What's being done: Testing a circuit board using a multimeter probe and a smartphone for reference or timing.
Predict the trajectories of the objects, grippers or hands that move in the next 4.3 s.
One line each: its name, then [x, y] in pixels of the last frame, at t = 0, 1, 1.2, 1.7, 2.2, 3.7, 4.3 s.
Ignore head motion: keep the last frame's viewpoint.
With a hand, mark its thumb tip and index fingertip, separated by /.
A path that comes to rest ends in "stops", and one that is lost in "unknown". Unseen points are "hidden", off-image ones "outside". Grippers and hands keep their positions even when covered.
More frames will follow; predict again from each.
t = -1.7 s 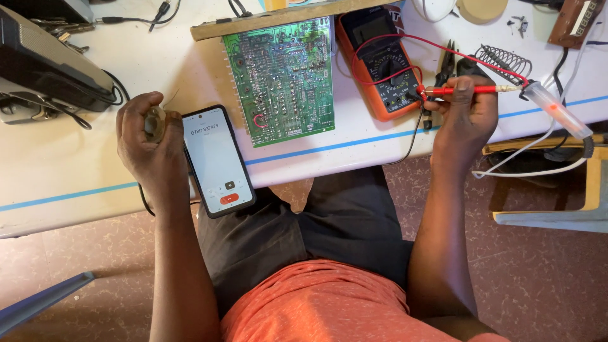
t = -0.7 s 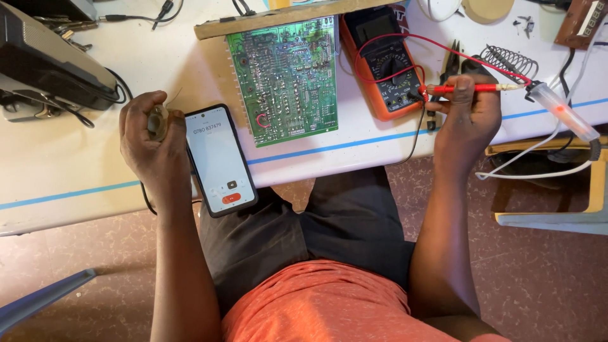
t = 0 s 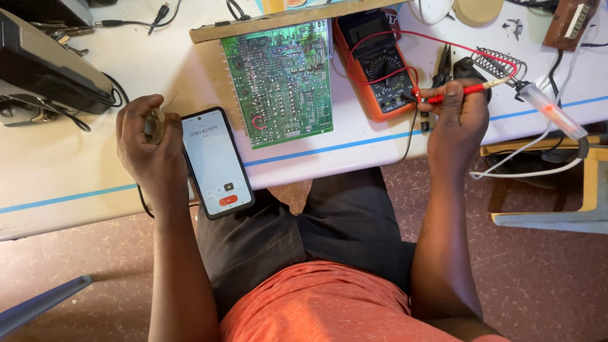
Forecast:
red multimeter probe: [460, 92] [461, 90] [462, 83] [454, 67] [446, 65] [376, 181] [370, 183]
spool of solder wire: [154, 126] [155, 125] [155, 125] [155, 127] [154, 128] [199, 86] [199, 86]
left hand: [170, 117]/[163, 100] [170, 115]/[161, 98] [171, 117]/[163, 100] [171, 121]/[165, 104] [170, 123]/[165, 106] [238, 158]/[245, 151] [332, 194]/[324, 173]
right hand: [459, 84]/[441, 93] [464, 80]/[447, 84] [461, 73]/[443, 81] [447, 57]/[436, 73] [441, 60]/[426, 77] [367, 178]/[353, 178] [359, 183]/[350, 181]

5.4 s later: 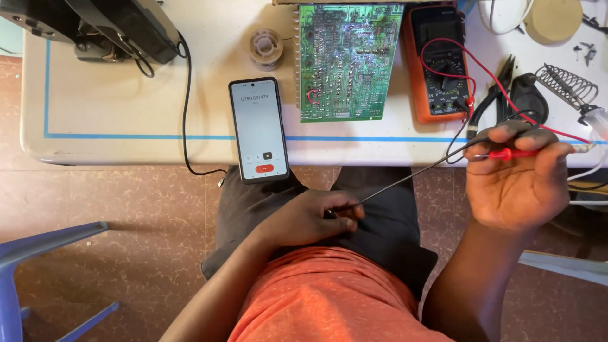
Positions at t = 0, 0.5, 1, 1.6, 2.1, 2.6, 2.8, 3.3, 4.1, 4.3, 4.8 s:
red multimeter probe: [518, 153] [485, 170] [551, 187] [387, 119] [385, 117] [383, 119] [382, 118] [379, 122] [380, 126] [381, 132] [380, 132]
black multimeter probe: [333, 213] [329, 179] [313, 156] [326, 136] [331, 132] [329, 131] [329, 130] [337, 122] [335, 124] [333, 120] [335, 115]
left hand: [354, 225]/[361, 218] [323, 201]/[354, 184] [317, 164]/[336, 163] [336, 157]/[354, 166] [341, 155]/[356, 166] [335, 152]/[354, 167] [336, 150]/[354, 166] [340, 151]/[352, 173] [337, 152]/[343, 178] [331, 151]/[340, 176] [337, 140]/[344, 165]
right hand: [560, 147]/[524, 145] [470, 167]/[449, 169] [554, 184]/[512, 168] [380, 113]/[371, 104] [375, 112]/[372, 107] [376, 111]/[368, 108] [373, 110]/[369, 108] [367, 115]/[367, 111] [368, 115]/[366, 116] [370, 121]/[369, 121] [371, 120]/[369, 123]

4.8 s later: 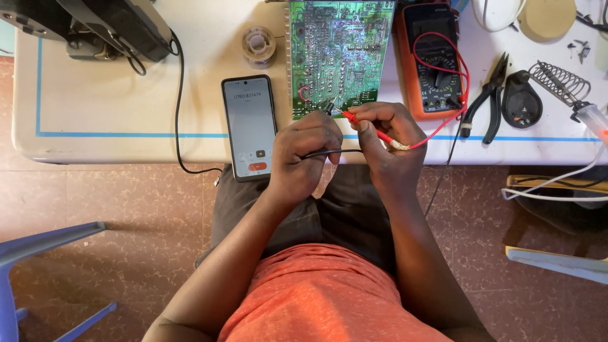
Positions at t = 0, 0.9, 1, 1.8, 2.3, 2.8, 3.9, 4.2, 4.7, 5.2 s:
red multimeter probe: [372, 130] [384, 112] [383, 110] [380, 106] [376, 107] [371, 105] [369, 101] [371, 97] stops
left hand: [329, 138]/[336, 163] [326, 145]/[335, 169] stops
right hand: [362, 118]/[362, 121] [375, 99]/[374, 99] [373, 97]/[371, 97] [373, 93]/[372, 94] [370, 93]/[368, 95] [360, 92]/[360, 92] [358, 87]/[359, 86] [361, 82]/[361, 82] stops

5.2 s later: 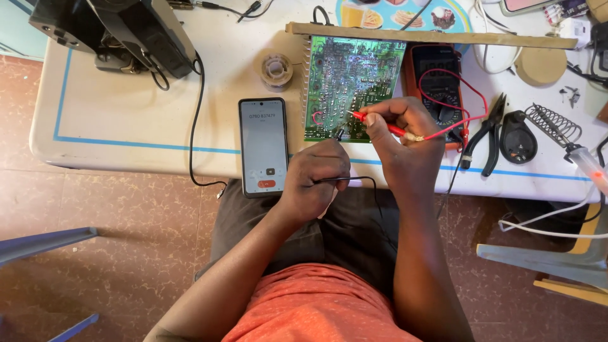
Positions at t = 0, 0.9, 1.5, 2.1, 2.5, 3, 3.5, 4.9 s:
red multimeter probe: [384, 125] [393, 124] [394, 122] [399, 121] [397, 119] [397, 123] [387, 121] [395, 116]
right hand: [372, 111]/[372, 112] [383, 112]/[382, 110] [387, 108]/[386, 108] [390, 107]/[390, 105] [388, 104]/[386, 104] [387, 107]/[387, 108] [380, 106]/[379, 109] [386, 102]/[390, 101]

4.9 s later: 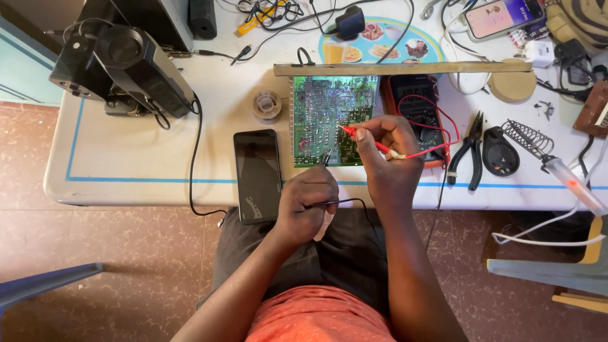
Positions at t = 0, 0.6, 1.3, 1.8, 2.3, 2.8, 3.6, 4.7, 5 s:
red multimeter probe: [371, 142] [371, 142] [374, 131] [371, 129] [377, 146] [409, 175] [394, 173] [368, 166] [368, 167]
black multimeter probe: [326, 161] [324, 161] [325, 161] [325, 161] [324, 161] [340, 244] [316, 194] [306, 180] [304, 180]
left hand: [323, 198]/[332, 216] [323, 198]/[332, 216] [325, 198]/[334, 216] [327, 200]/[336, 216] [324, 199]/[336, 214] [336, 266]/[356, 243] [329, 187]/[333, 177] [319, 168]/[319, 164] [319, 168]/[317, 164]
right hand: [362, 129]/[366, 128] [363, 129]/[364, 128] [363, 119]/[364, 121] [361, 112]/[360, 106] [371, 127]/[367, 124] [390, 168]/[393, 170] [380, 162]/[379, 157] [350, 157]/[361, 158] [351, 159]/[363, 159]

